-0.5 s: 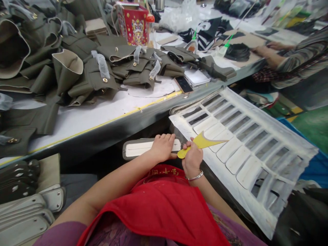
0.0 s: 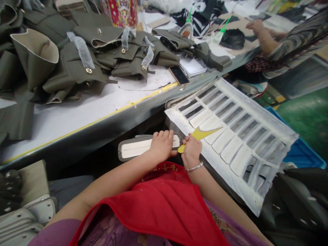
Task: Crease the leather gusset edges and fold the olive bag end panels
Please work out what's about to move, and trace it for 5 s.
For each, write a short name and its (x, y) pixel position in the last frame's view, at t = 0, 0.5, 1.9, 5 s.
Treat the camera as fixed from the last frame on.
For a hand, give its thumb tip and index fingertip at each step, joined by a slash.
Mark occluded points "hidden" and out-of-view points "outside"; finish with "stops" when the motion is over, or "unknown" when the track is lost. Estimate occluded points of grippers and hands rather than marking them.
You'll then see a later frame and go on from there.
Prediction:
olive leather bag body: (150, 148) (150, 148) (148, 146) (152, 155)
yellow plastic creasing tool: (198, 135) (197, 133) (208, 153) hidden
studded olive base panel with white backing: (18, 234) (18, 234) (18, 234) outside
left hand: (176, 151)/(172, 131) (178, 155)/(172, 132) (125, 147)/(124, 141) outside

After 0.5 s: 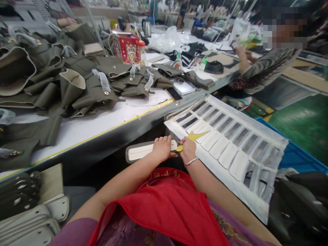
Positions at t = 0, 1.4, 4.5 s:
yellow plastic creasing tool: (192, 138) (206, 159) hidden
studded olive base panel with white backing: (27, 236) (27, 236) outside
left hand: (177, 154)/(170, 136) (132, 147)/(131, 144) (32, 243)/outside
right hand: (186, 135)/(187, 139) (207, 159)/(205, 154) (169, 152)/(165, 139)

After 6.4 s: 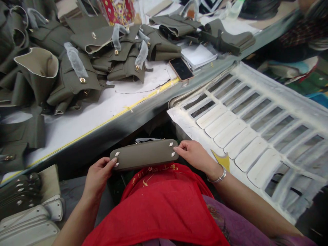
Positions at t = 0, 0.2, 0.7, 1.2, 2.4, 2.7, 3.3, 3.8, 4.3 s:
olive leather bag body: (147, 147) (147, 147) (147, 147) (147, 147) (148, 154) (149, 153) (147, 148) stops
left hand: (117, 159)/(113, 165) (117, 159)/(114, 165) (112, 158)/(110, 165) (113, 159)/(109, 165) (175, 162)/(173, 142) (175, 161)/(172, 142) (111, 155)/(109, 154) (110, 158)/(110, 163) (111, 158)/(110, 163)
right hand: (175, 148)/(180, 155) (174, 147)/(180, 155) (170, 149)/(179, 155) (169, 149)/(177, 155) (177, 149)/(181, 155) (176, 148)/(181, 155) (171, 147)/(177, 147) (171, 146)/(177, 146) (168, 147)/(175, 147)

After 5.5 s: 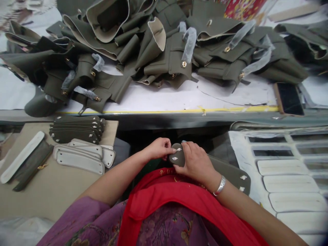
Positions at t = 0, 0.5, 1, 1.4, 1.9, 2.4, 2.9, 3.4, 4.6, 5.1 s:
olive leather bag body: (208, 171) (208, 171) (207, 170) (201, 168) (198, 169) (200, 167) (201, 168) (199, 166) (206, 172) (202, 168)
studded olive base panel with white backing: (209, 170) (209, 171) (210, 169) (205, 167) (204, 166) (205, 165) (205, 166) (208, 167) (211, 171) (209, 169)
left hand: (178, 151)/(170, 150) (176, 153)/(176, 146) (178, 150)/(180, 145) (189, 177)/(196, 146) (191, 175)/(194, 150) (186, 165)/(185, 145) (187, 160)/(184, 147) (188, 158)/(184, 147) (182, 152)/(182, 146) (201, 163)/(206, 156)
right hand: (176, 161)/(181, 147) (177, 165)/(182, 146) (187, 169)/(190, 150) (187, 171)/(193, 149) (212, 182)/(217, 159) (211, 179)/(216, 159) (210, 180)/(216, 159) (236, 176)/(233, 167) (234, 174)/(229, 167) (217, 167)/(212, 157)

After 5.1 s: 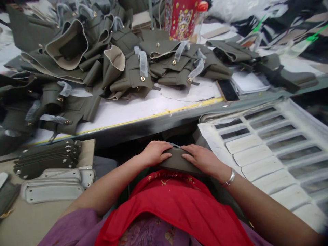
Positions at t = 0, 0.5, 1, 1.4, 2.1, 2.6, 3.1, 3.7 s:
left hand: (170, 156)/(174, 149) (165, 155)/(167, 148) (166, 164)/(165, 145) (166, 164)/(166, 146) (161, 170)/(168, 156) (161, 172)/(167, 160) (160, 172)/(164, 159) (151, 150)/(152, 145)
right hand: (183, 155)/(180, 148) (191, 158)/(188, 152) (178, 164)/(181, 150) (171, 164)/(176, 150) (168, 169)/(169, 149) (168, 172)/(167, 153) (181, 176)/(176, 161) (210, 161)/(206, 155)

